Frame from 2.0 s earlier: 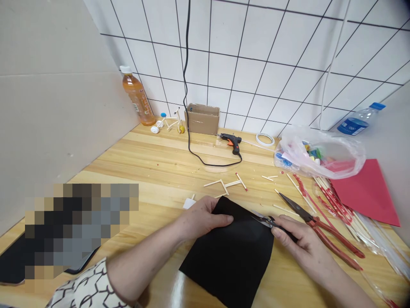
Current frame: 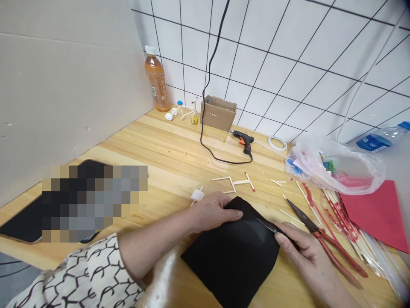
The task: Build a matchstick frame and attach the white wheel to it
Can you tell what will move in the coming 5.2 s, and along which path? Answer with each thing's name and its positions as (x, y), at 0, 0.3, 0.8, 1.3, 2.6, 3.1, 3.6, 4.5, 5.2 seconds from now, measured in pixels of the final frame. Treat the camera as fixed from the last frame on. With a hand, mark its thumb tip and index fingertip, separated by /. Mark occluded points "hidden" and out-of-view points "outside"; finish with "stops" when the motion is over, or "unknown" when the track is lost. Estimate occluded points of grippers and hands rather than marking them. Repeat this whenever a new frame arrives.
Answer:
black paper sheet: (233, 254) (233, 254) (234, 256) (234, 258) (236, 262) (235, 262) (237, 264) (235, 262) (236, 265)
grey thread snips: (275, 230) (275, 230) (275, 230) (273, 230) (270, 232) stops
black paper strip: hidden hidden hidden (270, 222) (265, 219) (265, 217) (264, 216) stops
left hand: (252, 217)/(249, 221) (252, 218)/(249, 223) (253, 220)/(251, 225) (252, 224)/(254, 227) (253, 230)/(256, 233) (254, 230)/(257, 234) (257, 232)/(249, 239) (258, 223)/(261, 230) (258, 229)/(255, 236)
right hand: (274, 236)/(264, 233) (274, 236)/(262, 227) (273, 236)/(269, 244) (272, 238)/(271, 248) (268, 237)/(268, 250) (268, 238)/(264, 247) (267, 238)/(262, 246) (267, 236)/(267, 251) (265, 235)/(254, 237)

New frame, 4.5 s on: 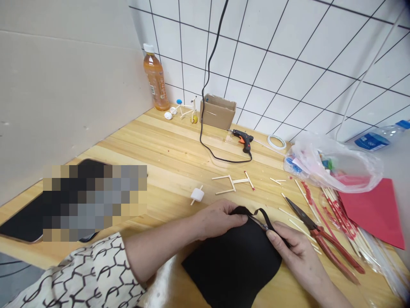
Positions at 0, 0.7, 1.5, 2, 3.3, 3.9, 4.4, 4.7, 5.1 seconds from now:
black paper strip: (263, 211) (263, 211) (274, 218) hidden hidden hidden (264, 218) (263, 209) (264, 212)
left hand: (257, 221)/(259, 228) (257, 227)/(254, 234) (256, 227)/(254, 235) (257, 229)/(253, 236) (257, 224)/(260, 234) (261, 229)/(263, 238) stops
right hand: (266, 233)/(266, 249) (264, 233)/(253, 235) (263, 233)/(257, 239) (263, 234)/(253, 233) (263, 233)/(256, 237) (263, 234)/(251, 231) (262, 235)/(251, 232) (262, 235)/(251, 233) (262, 235)/(254, 239)

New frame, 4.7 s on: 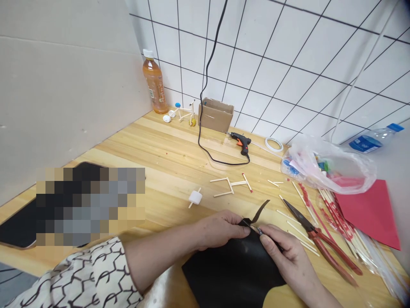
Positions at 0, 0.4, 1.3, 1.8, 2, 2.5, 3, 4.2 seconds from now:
black paper sheet: (233, 269) (234, 267) (244, 246) (247, 227) (256, 226) (268, 223) (284, 205) (327, 227)
grey thread snips: (262, 234) (262, 233) hidden hidden (260, 247) stops
black paper strip: (261, 210) (263, 214) (271, 215) hidden hidden hidden (253, 213) (252, 213)
left hand: (257, 235)/(259, 242) (258, 234)/(261, 243) (247, 208)/(248, 211) (241, 190)/(244, 196) (240, 191)/(245, 196) (241, 192)/(242, 203) (244, 206)/(242, 209) (244, 206)/(241, 208)

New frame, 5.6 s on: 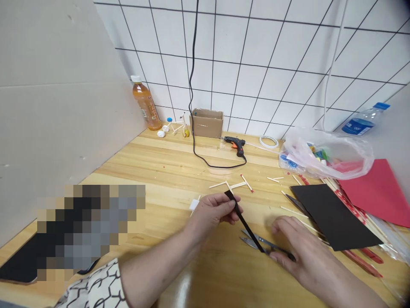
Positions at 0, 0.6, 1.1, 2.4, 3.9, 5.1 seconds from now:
grey thread snips: (268, 247) (273, 239) (283, 216) (258, 229) stops
black paper strip: (245, 222) (239, 209) (245, 221) (248, 225) stops
left hand: (241, 202)/(240, 201) (233, 195)/(229, 198) (238, 200)/(232, 206) (246, 212)/(238, 213) stops
right hand: (275, 251)/(273, 242) (279, 249)/(273, 247) (277, 219)/(280, 230) (256, 233)/(251, 239) (257, 233)/(252, 239) (258, 232)/(251, 232)

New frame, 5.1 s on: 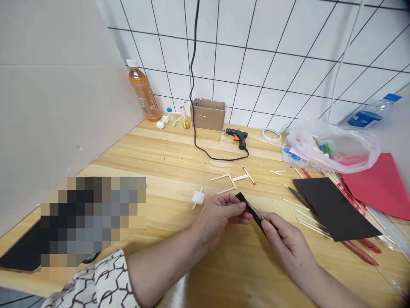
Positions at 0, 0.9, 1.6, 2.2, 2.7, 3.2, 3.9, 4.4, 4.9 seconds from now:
grey thread snips: (261, 218) (261, 219) (261, 218) (263, 219) (261, 218) (261, 219) (261, 219) (267, 215) (271, 211)
black paper strip: (255, 216) (256, 219) (256, 218) (256, 220) (256, 218) (256, 219) (256, 219) (262, 223) (264, 226)
right hand: (262, 223)/(254, 223) (262, 224)/(254, 226) (262, 224)/(254, 225) (262, 223)/(253, 223) (261, 224)/(253, 224) (261, 224)/(252, 224) (262, 224)/(252, 224) (266, 220)/(259, 225) (271, 216)/(263, 214)

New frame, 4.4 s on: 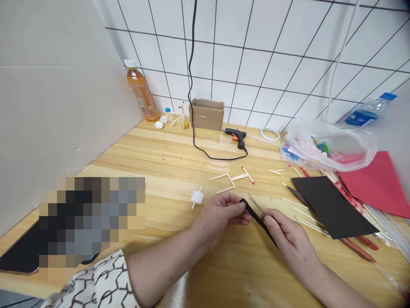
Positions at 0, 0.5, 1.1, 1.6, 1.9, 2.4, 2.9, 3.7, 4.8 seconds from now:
grey thread snips: (265, 213) (268, 209) (274, 219) (295, 225) (295, 225) (295, 225) (295, 225) (295, 225) hidden
black paper strip: (260, 222) (262, 225) (265, 268) (259, 232) (246, 207) (252, 213) (253, 212) (269, 224) (264, 236)
left hand: (251, 204)/(244, 207) (250, 203)/(243, 206) (263, 250)/(254, 240) (247, 201)/(240, 206) (241, 191)/(235, 197) (242, 193)/(238, 199) (244, 198)/(238, 200) (243, 193)/(236, 197) (252, 220)/(257, 222)
right hand: (265, 218)/(257, 223) (269, 215)/(262, 213) (271, 221)/(266, 211) (238, 198)/(239, 203) unknown

